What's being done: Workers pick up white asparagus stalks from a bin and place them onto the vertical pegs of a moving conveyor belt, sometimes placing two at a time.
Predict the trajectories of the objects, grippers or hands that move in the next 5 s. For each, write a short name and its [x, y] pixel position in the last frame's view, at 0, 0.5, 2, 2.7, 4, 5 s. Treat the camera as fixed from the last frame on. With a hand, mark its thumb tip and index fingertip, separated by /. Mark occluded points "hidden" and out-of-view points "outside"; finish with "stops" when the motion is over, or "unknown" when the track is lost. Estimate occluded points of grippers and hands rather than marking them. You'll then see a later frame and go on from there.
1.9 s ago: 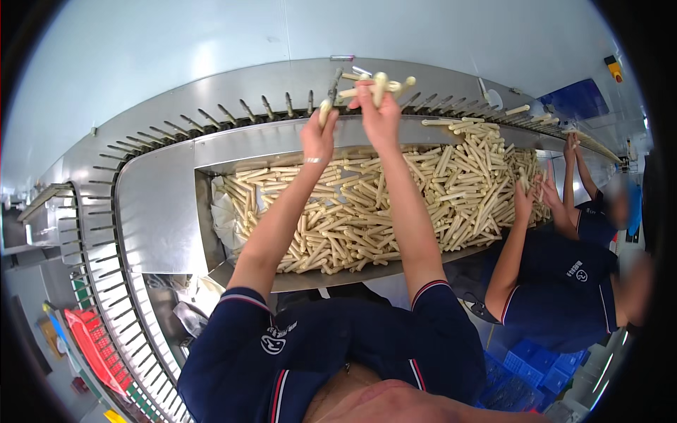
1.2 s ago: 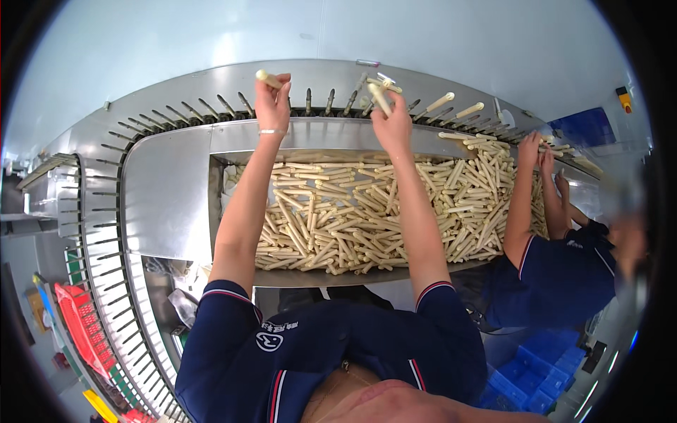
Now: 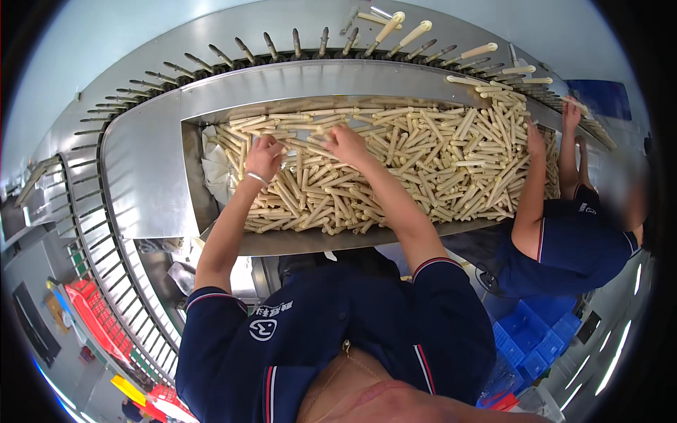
bunch of white asparagus: hidden hidden [411, 61] [521, 98] [438, 33] hidden
bunch of white asparagus: hidden hidden [259, 139] [375, 15] [325, 19] hidden
left hand: [280, 152]/[284, 146] [276, 187]/[280, 183] [271, 141]/[276, 134] [386, 28]/[367, 20] [322, 37]/[319, 21] [258, 156]/[262, 147]
right hand: [325, 144]/[335, 140] [313, 139]/[331, 138] [384, 56]/[377, 59] [460, 61]/[467, 54] [364, 27]/[371, 35] [262, 58]/[261, 80]

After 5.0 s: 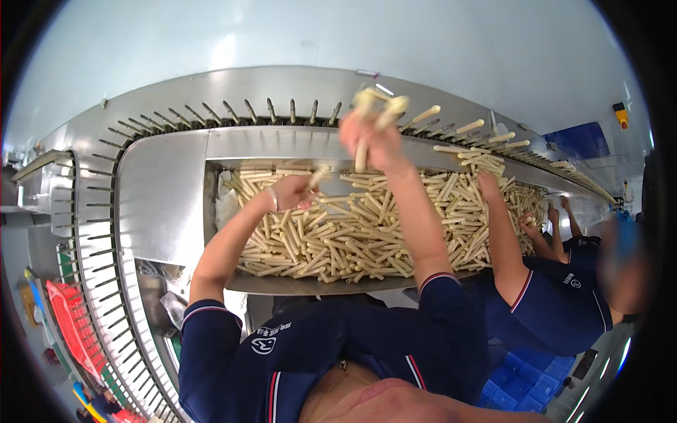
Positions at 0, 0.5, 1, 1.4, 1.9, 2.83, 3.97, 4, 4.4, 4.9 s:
bunch of white asparagus: [376, 116] [432, 118] [441, 129] [414, 118] [452, 129] [452, 129] hidden hidden hidden hidden
white asparagus stalk: [316, 178] [327, 124] [366, 108] [396, 114] [441, 128] [441, 128] hidden hidden hidden hidden
bunch of white asparagus: hidden hidden hidden hidden hidden [326, 179] [405, 122] [412, 126] [416, 111] [385, 90]
bunch of white asparagus: hidden hidden hidden hidden hidden hidden [304, 107] [309, 103] [344, 103] [252, 119]
left hand: [307, 191]/[311, 184] [321, 118]/[313, 113] [359, 109]/[352, 103] [393, 118]/[386, 110] [342, 195]/[340, 193] [291, 184]/[290, 189] [323, 112]/[323, 107] [328, 106]/[327, 101] [357, 108]/[349, 110] [277, 118]/[268, 113]
right hand: [358, 129]/[348, 138] [404, 113]/[410, 114] [414, 116]/[404, 124] [393, 115]/[402, 124] [368, 194]/[368, 188] [336, 187]/[339, 183] [394, 122]/[398, 119] [397, 126]/[401, 123] [414, 101]/[407, 95] [373, 86]/[372, 85]

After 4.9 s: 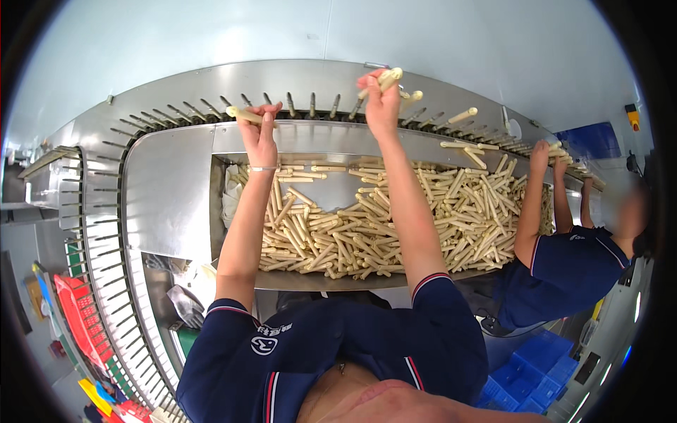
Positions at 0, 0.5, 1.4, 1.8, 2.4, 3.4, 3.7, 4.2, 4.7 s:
bunch of white asparagus: [383, 81] [427, 108] [385, 113] [385, 113] [385, 113] hidden hidden hidden hidden
bunch of white asparagus: [244, 114] [336, 92] [348, 105] [348, 105] [348, 105] hidden hidden hidden hidden
white asparagus stalk: hidden hidden hidden hidden [334, 178] [403, 104] [428, 113] hidden hidden
bunch of white asparagus: hidden hidden hidden hidden hidden [291, 176] [312, 175] [334, 178] [324, 164]
left hand: [269, 112]/[259, 108] [339, 101]/[334, 94] [280, 201]/[284, 195] [269, 198]/[269, 192] [284, 219]/[277, 215] [291, 171]/[305, 173] [312, 171]/[324, 172] [333, 171]/[345, 170] [336, 164]/[337, 156]
right hand: [369, 77]/[369, 76] [416, 108]/[412, 107] [315, 169]/[321, 167] [313, 220]/[313, 211] [332, 184]/[339, 181] [421, 112]/[408, 102] [440, 112]/[435, 113] [463, 115]/[460, 113] [368, 169]/[376, 181]

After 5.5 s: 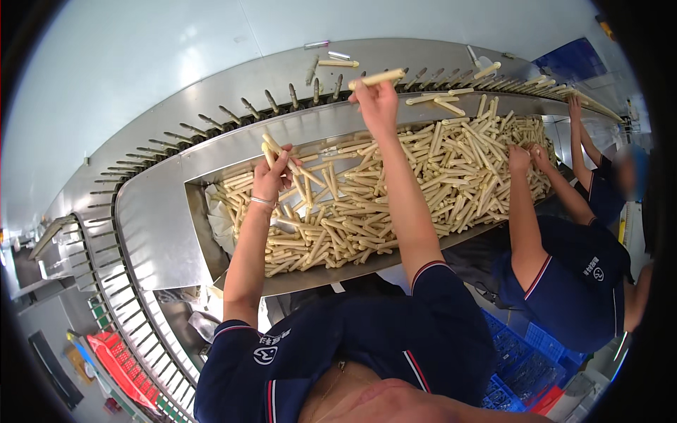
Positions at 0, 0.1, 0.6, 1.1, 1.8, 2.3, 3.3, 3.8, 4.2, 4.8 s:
bunch of white asparagus: [277, 155] [281, 157] [266, 130] [317, 122] [333, 123] [301, 144] [327, 59] [356, 65] [356, 65] hidden
white asparagus stalk: [377, 78] [374, 68] [339, 94] [399, 65] [426, 58] [426, 58] hidden hidden hidden hidden
white asparagus stalk: hidden hidden hidden hidden hidden [391, 59] [421, 63] hidden hidden hidden
pair of white asparagus stalks: hidden hidden hidden hidden hidden hidden hidden hidden [309, 169] [357, 65]
left hand: [285, 151]/[290, 147] [289, 154]/[297, 151] [275, 131]/[282, 124] [323, 115]/[335, 114] [331, 115]/[350, 131] [304, 137]/[311, 129] [266, 182]/[264, 173] [285, 174]/[289, 161] [289, 201]/[293, 189] [276, 220]/[271, 215]
right hand: [361, 82]/[361, 82] [357, 76]/[364, 74] [356, 109]/[354, 97] [372, 71]/[376, 68] [399, 78]/[411, 75] [371, 64]/[372, 61] [313, 70]/[322, 67] [334, 108]/[344, 108] [312, 185]/[318, 177] [343, 71]/[353, 69]

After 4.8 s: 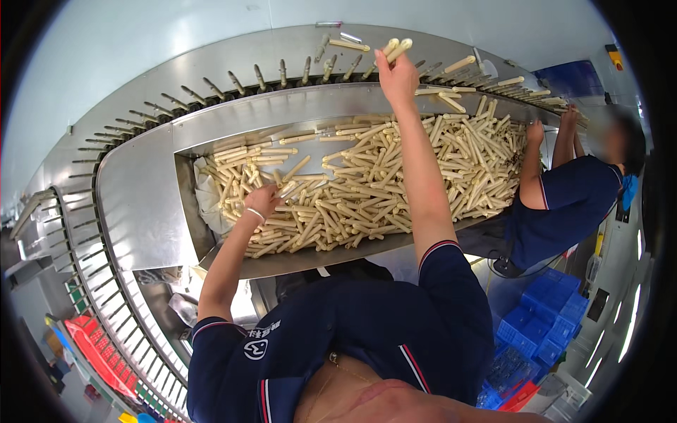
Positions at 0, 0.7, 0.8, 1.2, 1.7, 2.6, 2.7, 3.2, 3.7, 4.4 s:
pair of white asparagus stalks: [395, 50] [394, 72] [403, 64] [429, 60] [429, 63] hidden hidden hidden hidden hidden
bunch of white asparagus: hidden [238, 185] [246, 182] [266, 173] [263, 144] [287, 83] [247, 102] [192, 95] [282, 57] hidden
white asparagus stalk: hidden hidden hidden hidden hidden [356, 116] [367, 67] [343, 58] [384, 53] hidden
left hand: [281, 198]/[276, 192] [248, 188]/[251, 189] [253, 188]/[255, 191] [279, 180]/[267, 185] [275, 155]/[275, 147] [308, 93]/[304, 91] [274, 105]/[267, 99] [220, 87]/[211, 84] [287, 91]/[273, 76] [275, 184]/[282, 176]
right hand: [380, 53]/[388, 53] [364, 65]/[371, 69] [377, 60]/[383, 62] [407, 49]/[409, 54] [403, 72]/[415, 77] [350, 112]/[345, 101] [345, 75]/[339, 73] [332, 72]/[339, 66] [337, 146]/[342, 144] [326, 46]/[336, 46]

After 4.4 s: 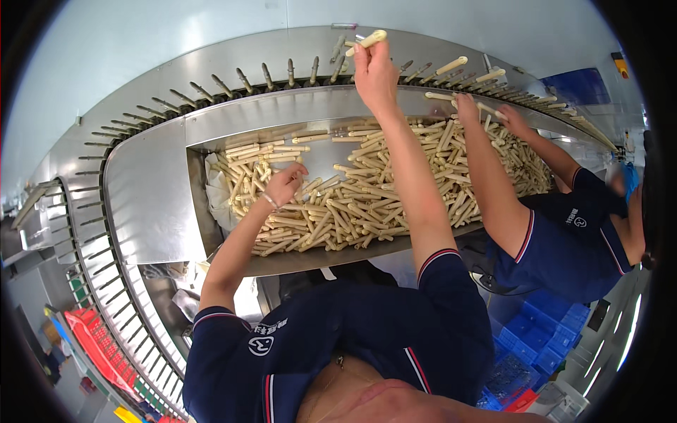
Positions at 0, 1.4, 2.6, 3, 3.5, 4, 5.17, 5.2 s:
white asparagus stalk: hidden [368, 122] [478, 74] [493, 81] [493, 81] hidden hidden hidden
white asparagus stalk: hidden hidden [284, 70] [359, 55] [404, 57] [404, 57] hidden hidden
white asparagus stalk: hidden hidden hidden hidden hidden [407, 63] [456, 64] [456, 64]
white asparagus stalk: hidden hidden hidden hidden hidden [310, 152] [372, 51] [372, 51]
left hand: [295, 180]/[303, 173] [300, 153]/[301, 144] [334, 75]/[327, 69] [374, 72]/[368, 65] [333, 145]/[324, 161] [331, 159]/[327, 154] [337, 134]/[333, 127] [334, 135]/[331, 128]
right hand: [360, 47]/[368, 48] [365, 136]/[363, 122] [451, 69]/[456, 71] [420, 112]/[419, 114] [380, 155]/[378, 149] [405, 83]/[403, 74] [381, 124]/[379, 133] [380, 123]/[379, 132]

